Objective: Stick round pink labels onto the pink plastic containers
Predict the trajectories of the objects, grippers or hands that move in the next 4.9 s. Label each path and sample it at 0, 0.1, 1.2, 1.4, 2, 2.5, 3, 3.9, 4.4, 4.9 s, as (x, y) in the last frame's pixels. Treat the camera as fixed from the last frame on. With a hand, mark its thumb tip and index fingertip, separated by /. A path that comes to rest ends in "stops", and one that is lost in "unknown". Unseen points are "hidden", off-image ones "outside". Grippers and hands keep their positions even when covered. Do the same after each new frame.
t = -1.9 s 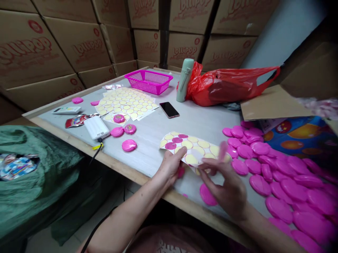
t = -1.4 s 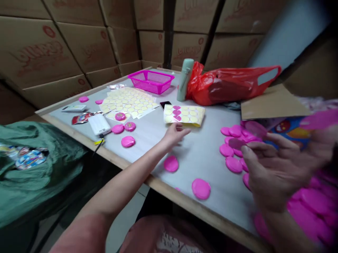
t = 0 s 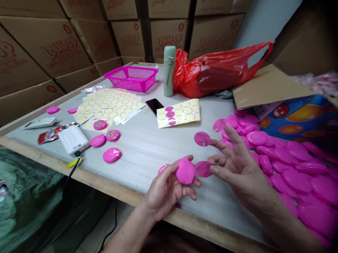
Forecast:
round pink plastic container: (185, 171) (187, 170) (195, 175) (196, 175) (196, 175) (195, 174) (194, 172) (187, 166) (184, 163) (193, 169)
round pink label: (203, 169) (201, 173) (198, 177) (198, 177) (197, 176) (196, 174) (195, 175) (187, 175) (188, 177) (196, 173)
round pink label: (202, 138) (199, 139) (198, 139) (199, 139) (200, 139) (202, 137) (204, 136) (201, 147) (199, 154) (196, 144)
round pink label: (220, 125) (217, 127) (212, 130) (213, 130) (213, 131) (212, 130) (218, 130) (213, 162) (227, 149) (206, 136)
left hand: (180, 160)/(196, 159) (180, 159)/(196, 158) (188, 159)/(205, 174) (188, 159)/(206, 175) (187, 160)/(205, 175) (186, 160)/(206, 171) (186, 159)/(204, 174) (179, 156)/(193, 161) (173, 154)/(190, 157) (183, 158)/(198, 164)
right hand: (211, 166)/(229, 125) (209, 169)/(225, 126) (205, 172)/(218, 130) (204, 171)/(219, 131) (203, 170)/(217, 133) (201, 173)/(215, 133) (205, 172)/(222, 138) (198, 185)/(199, 176) (203, 187)/(207, 165) (202, 165)/(210, 134)

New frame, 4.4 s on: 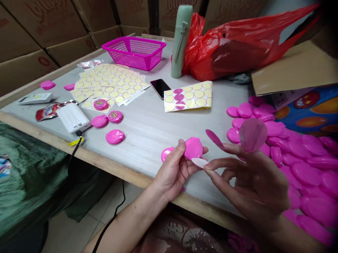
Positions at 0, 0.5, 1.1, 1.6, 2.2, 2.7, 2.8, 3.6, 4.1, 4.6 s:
round pink plastic container: (193, 149) (202, 155) (203, 158) (204, 159) (203, 159) (202, 159) (202, 159) (208, 162) (198, 154) (218, 168)
round pink label: (200, 162) (207, 159) (205, 160) (207, 162) (205, 160) (205, 159) (205, 159) (208, 162) (198, 154) (218, 166)
round pink label: (214, 139) (209, 129) (209, 129) (208, 131) (210, 131) (215, 125) (218, 122) (211, 124) (207, 133) (207, 129)
round pink label: (252, 135) (223, 121) (223, 120) (220, 122) (224, 120) (225, 119) (228, 116) (220, 117) (210, 123) (233, 121)
left hand: (181, 138)/(200, 143) (192, 143)/(207, 151) (194, 146)/(210, 155) (194, 146)/(211, 157) (195, 146)/(211, 156) (194, 147)/(210, 155) (194, 147)/(212, 156) (201, 149)/(215, 158) (192, 146)/(203, 144) (236, 181)/(229, 160)
right hand: (214, 173)/(227, 152) (214, 152)/(227, 119) (212, 153)/(227, 118) (213, 153)/(225, 119) (212, 152)/(227, 121) (210, 157)/(227, 121) (209, 157)/(228, 122) (209, 150)/(226, 115) (197, 182)/(214, 126) (208, 153)/(232, 117)

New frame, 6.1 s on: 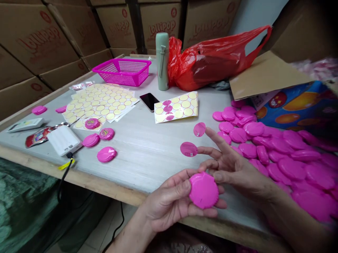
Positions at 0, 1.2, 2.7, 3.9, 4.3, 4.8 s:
round pink plastic container: (203, 190) (193, 169) (193, 172) (197, 179) (195, 173) (221, 177)
round pink label: (189, 149) (199, 174) (194, 173) (197, 179) (195, 174) (220, 170)
round pink label: (200, 129) (201, 138) (200, 136) (196, 133) (199, 127) (194, 129)
left hand: (192, 178)/(206, 172) (185, 162)/(196, 161) (188, 164)/(198, 164) (193, 173)/(205, 171) (187, 166)/(196, 163) (207, 177)/(213, 167)
right hand: (210, 174)/(208, 128) (203, 168)/(204, 140) (199, 169)/(203, 142) (196, 162)/(200, 135) (188, 192)/(197, 138) (217, 168)/(228, 136)

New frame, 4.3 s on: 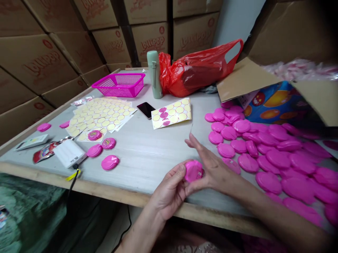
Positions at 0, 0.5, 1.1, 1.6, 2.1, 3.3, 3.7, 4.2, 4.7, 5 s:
round pink plastic container: (193, 171) (218, 170) (247, 158) stops
round pink plastic container: (110, 162) (110, 162) (173, 172) (197, 184) (183, 165) (188, 169) (189, 169) (186, 168) (189, 171) (192, 171)
round pink label: (193, 171) (215, 165) (247, 157) stops
round pink label: (191, 129) (186, 131) (179, 133) (191, 132) (199, 148) (189, 171) (189, 171) (186, 169) (189, 171) (192, 171)
left hand: (184, 165)/(193, 161) (201, 171)/(206, 163) (178, 178)/(170, 159) (180, 165)/(204, 174) (173, 158)/(182, 157) (181, 162)/(187, 161) (182, 162)/(188, 161) (180, 161)/(187, 160) (180, 162)/(189, 161) (184, 164)/(191, 161)
right hand: (188, 189)/(190, 138) (209, 163)/(216, 134) (182, 169)/(186, 136) (202, 172)/(195, 134) (201, 150)/(202, 143) (194, 167)/(192, 157) (196, 166)/(192, 157) (191, 166)/(189, 153) (186, 162)/(186, 157) (184, 162)/(183, 148)

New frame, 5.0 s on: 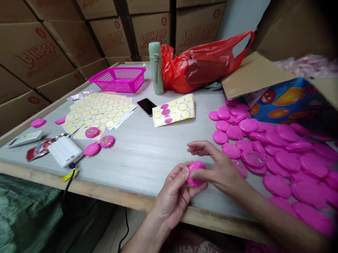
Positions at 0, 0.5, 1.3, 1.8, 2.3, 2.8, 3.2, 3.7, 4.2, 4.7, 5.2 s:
sticker sheet with yellow circles: (174, 110) (174, 110) (174, 110) (174, 110) (174, 110) (174, 110) (178, 111) (190, 121) (232, 196) (220, 196) (222, 177)
round pink plastic container: (239, 168) (239, 168) (253, 182) (283, 161) hidden hidden hidden hidden hidden hidden hidden
round pink plastic container: (254, 159) (254, 159) (254, 159) (274, 148) hidden hidden hidden hidden hidden hidden hidden
round pink plastic container: (196, 174) (197, 175) (197, 172) (232, 169) hidden hidden hidden hidden hidden hidden hidden
pink container with colourful logo: (107, 141) (107, 141) (107, 141) (107, 141) (107, 141) (107, 141) (140, 158) (162, 175) stops
round pink label: (239, 167) (239, 167) (254, 180) hidden hidden hidden hidden hidden hidden hidden hidden
round pink label: (254, 158) (254, 158) (254, 158) (274, 147) hidden hidden hidden hidden hidden hidden hidden
round pink label: (196, 174) (198, 176) (197, 171) (233, 167) hidden hidden hidden hidden hidden hidden hidden
round pink label: (164, 106) (164, 106) (164, 106) (164, 106) (164, 106) (164, 106) (171, 107) (182, 110) (211, 166) (200, 166) (200, 151)
round pink label: (166, 112) (166, 112) (166, 112) (166, 112) (166, 112) (166, 112) (171, 115) (179, 121) (205, 188) (199, 184) (191, 169)
round pink label: (168, 120) (168, 120) (168, 120) (168, 120) (168, 120) (168, 120) (173, 124) (181, 129) (199, 201) (192, 201) (192, 188)
left hand: (188, 166)/(194, 163) (191, 167)/(195, 165) (211, 167)/(207, 166) (244, 177)/(236, 162) outside (91, 150)/(82, 143) (145, 162)/(144, 151) (163, 156)/(143, 139) (203, 160)/(195, 161) (207, 157)/(192, 163) (184, 145)/(174, 153)
right hand: (188, 164)/(186, 149) (193, 150)/(187, 150) (243, 174)/(235, 162) (263, 160)/(261, 147) outside (183, 156)/(182, 153) (148, 112)/(149, 106) (180, 104)/(184, 106) (222, 164)/(213, 150) (212, 164)/(206, 162) (232, 160)/(234, 155)

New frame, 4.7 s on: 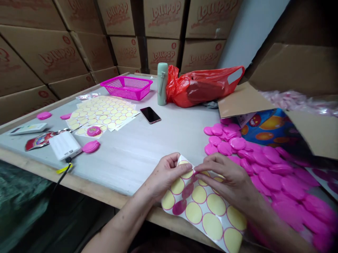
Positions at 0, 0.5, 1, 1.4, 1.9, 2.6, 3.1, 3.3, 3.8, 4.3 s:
sticker sheet with yellow circles: (205, 204) (208, 186) (209, 189) (206, 193) (204, 179) (216, 180) (212, 183) (213, 181) (190, 140) (184, 139)
round pink label: (190, 174) (192, 160) (193, 147) (202, 148) (215, 150) (202, 144) (199, 147) (194, 148) (250, 123) (214, 130)
round pink label: (187, 190) (182, 176) (189, 174) (186, 177) (184, 167) (181, 153) (187, 148) (196, 145) (220, 138) (195, 145)
round pink label: (179, 207) (180, 195) (184, 190) (183, 192) (185, 184) (183, 176) (181, 170) (184, 174) (208, 152) (190, 163)
left hand: (196, 165)/(183, 169) (178, 152)/(169, 159) (187, 164)/(190, 162) (183, 162)/(179, 162) (179, 155)/(179, 154) (192, 162)/(191, 163) (183, 157)/(185, 159) (186, 159)/(186, 162) (171, 125)/(168, 125) (114, 147)/(112, 137)
right hand: (201, 173)/(196, 170) (218, 170)/(218, 165) (196, 169)/(194, 154) (193, 172)/(187, 168) (197, 179)/(204, 160) (194, 168)/(201, 157) (189, 172)/(191, 162) (190, 170)/(192, 160) (211, 157)/(248, 129) (196, 164)/(216, 134)

